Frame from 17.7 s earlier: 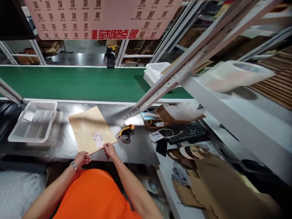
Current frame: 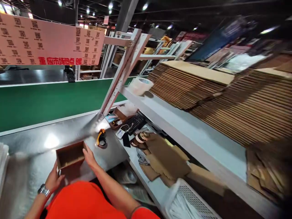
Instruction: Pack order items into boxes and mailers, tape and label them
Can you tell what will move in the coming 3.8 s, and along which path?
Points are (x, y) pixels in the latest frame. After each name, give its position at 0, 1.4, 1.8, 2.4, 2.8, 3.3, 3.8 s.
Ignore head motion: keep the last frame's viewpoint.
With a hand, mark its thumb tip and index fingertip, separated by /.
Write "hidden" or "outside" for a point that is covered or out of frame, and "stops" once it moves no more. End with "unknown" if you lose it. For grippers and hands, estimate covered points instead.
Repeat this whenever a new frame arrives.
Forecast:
purple item in clear wrap: hidden hidden outside (66, 157) (71, 160) (70, 159) (67, 161)

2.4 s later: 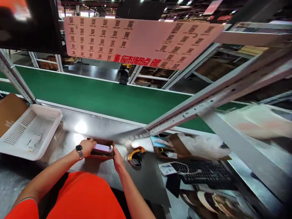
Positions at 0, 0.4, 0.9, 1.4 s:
left hand: (90, 151)/(95, 148) (91, 154)/(93, 153) (92, 150)/(92, 150) (94, 146)/(95, 143)
right hand: (113, 146)/(110, 146) (112, 151)/(109, 145) (109, 150)/(107, 143) (99, 150)/(102, 145)

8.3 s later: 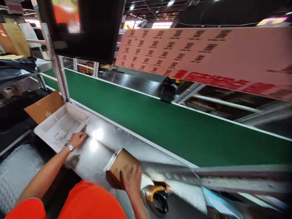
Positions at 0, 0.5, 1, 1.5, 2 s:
small brown cardboard box: (122, 168) (125, 164) (137, 167) (145, 169) (145, 169)
white shipping label: (61, 136) (79, 145) (104, 158) (144, 177) (138, 170)
right hand: (123, 169)/(133, 166) (119, 169)/(127, 159) (130, 162)/(121, 165) (141, 180)/(132, 178) (140, 187)/(131, 182)

